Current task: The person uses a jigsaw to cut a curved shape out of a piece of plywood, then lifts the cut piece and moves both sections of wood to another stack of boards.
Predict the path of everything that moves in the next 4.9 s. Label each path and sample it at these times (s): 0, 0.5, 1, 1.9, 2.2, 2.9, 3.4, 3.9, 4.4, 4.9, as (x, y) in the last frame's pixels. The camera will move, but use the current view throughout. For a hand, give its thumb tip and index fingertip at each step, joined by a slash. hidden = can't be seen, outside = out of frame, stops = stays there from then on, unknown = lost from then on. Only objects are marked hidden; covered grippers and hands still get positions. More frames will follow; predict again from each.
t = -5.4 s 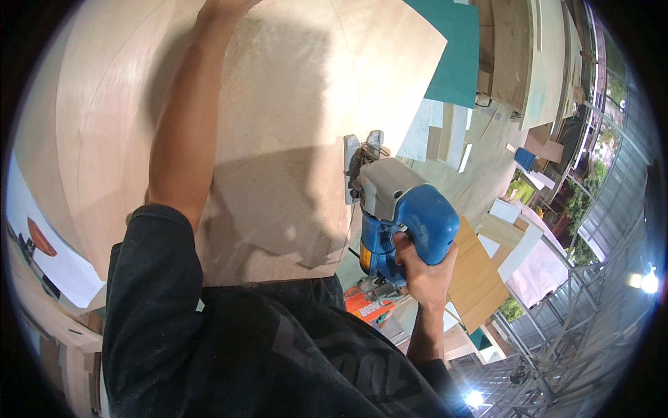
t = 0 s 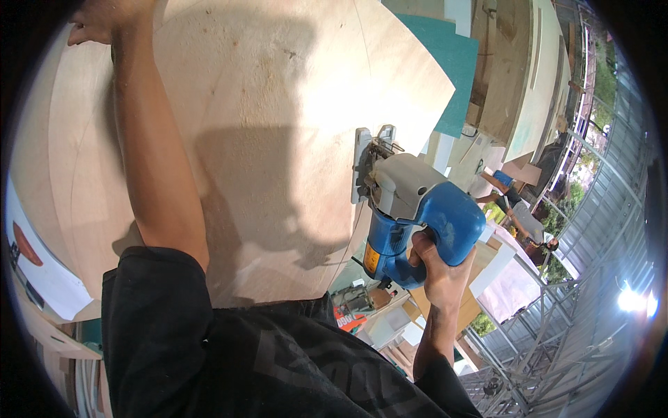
large curved plywood panel: hidden hidden (257, 153) (256, 167) (255, 158) (257, 169) (260, 172) (263, 175) (264, 180) (266, 181)

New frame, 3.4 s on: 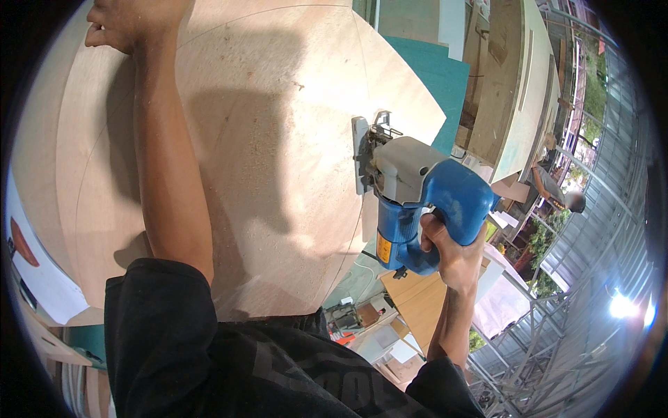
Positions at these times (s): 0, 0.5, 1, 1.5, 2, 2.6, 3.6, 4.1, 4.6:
blue and grey jigsaw: (420, 194) (420, 194) (419, 194) (418, 194) (417, 194) (405, 221) (408, 210) stops
large curved plywood panel: (253, 149) (256, 154) (257, 159) (259, 161) (258, 168) (257, 150) stops
right hand: (428, 216)/(428, 222) (427, 215)/(428, 224) (428, 214)/(428, 223) (426, 213)/(427, 219) (426, 211)/(425, 218) (409, 246)/(408, 248) (408, 245)/(413, 239) (409, 236)/(417, 232) (409, 243)/(411, 240)

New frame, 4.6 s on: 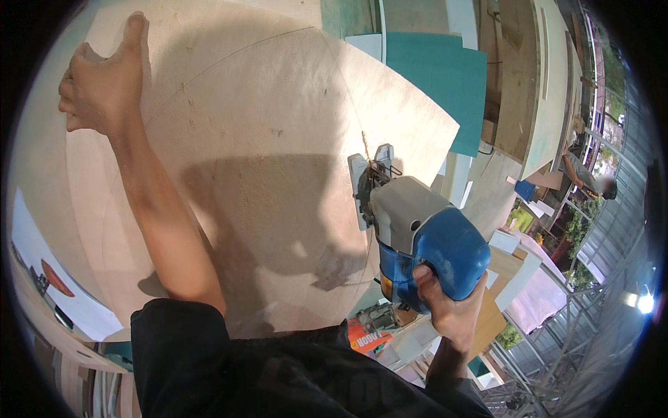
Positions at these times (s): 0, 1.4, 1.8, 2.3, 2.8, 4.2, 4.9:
blue and grey jigsaw: (421, 231) (420, 211) (425, 202) (423, 196) (424, 189) (421, 176) (419, 169)
large curved plywood panel: (250, 169) (250, 172) (246, 173) (244, 177) (242, 177) (234, 181) (233, 184)
left hand: (144, 25)/(82, 49) (143, 26)/(81, 47) (136, 28)/(84, 47) (131, 32)/(84, 47) (134, 32)/(86, 47) stops
right hand: (418, 269)/(423, 263) (423, 242)/(431, 242) (429, 231)/(440, 228) (427, 225)/(440, 228) (429, 216)/(440, 222) (431, 205)/(443, 216) (432, 198)/(441, 204)

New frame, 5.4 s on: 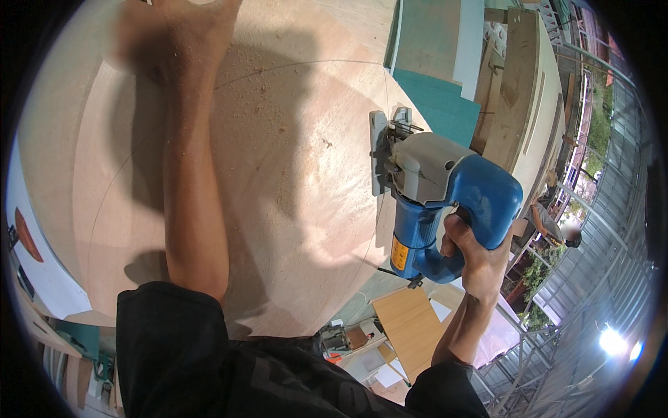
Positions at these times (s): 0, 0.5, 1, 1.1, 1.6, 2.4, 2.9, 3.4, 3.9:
blue and grey jigsaw: (441, 193) (442, 190) (442, 184) (441, 186) (448, 190) (447, 182) (452, 178) stops
large curved plywood panel: (259, 175) (259, 174) (254, 177) (261, 174) (282, 152) (258, 142) (260, 138) (266, 140) (275, 141)
left hand: outside outside outside outside outside outside outside (290, 1)/outside (300, 7)/outside
right hand: (452, 215)/(453, 224) (452, 209)/(454, 219) (451, 202)/(452, 207) (449, 203)/(451, 209) (460, 203)/(458, 214) (458, 204)/(457, 213) (463, 196)/(462, 205) stops

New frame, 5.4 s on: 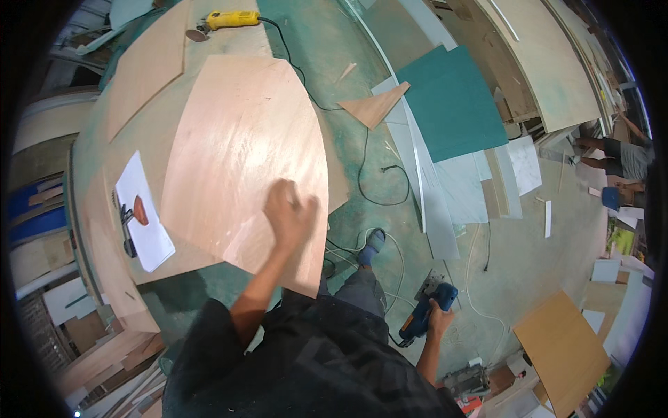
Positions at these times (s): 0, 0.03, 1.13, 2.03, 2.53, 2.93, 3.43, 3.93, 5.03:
blue and grey jigsaw: (429, 310) (428, 311) (439, 297) (427, 291) (426, 281) (430, 289) (429, 291) (427, 290) hidden
large curved plywood panel: (248, 162) (248, 162) (255, 180) (257, 182) (264, 181) (278, 180) (279, 176) (280, 170) (321, 145)
left hand: (310, 200)/(289, 183) (319, 208)/(296, 189) (270, 271)/(267, 273) (272, 274)/(276, 273) (225, 299)/(229, 303) (229, 265)/(238, 269) (222, 244)/(219, 260) (211, 227)/(198, 242) (146, 247)/(146, 243)
right hand: (433, 300)/(434, 303) (433, 302)/(434, 304) (433, 298)/(433, 303) (421, 296)/(422, 299) (421, 284)/(422, 290) (421, 294)/(422, 296) (419, 296)/(420, 299) (418, 296)/(421, 298) (393, 286)/(397, 288)

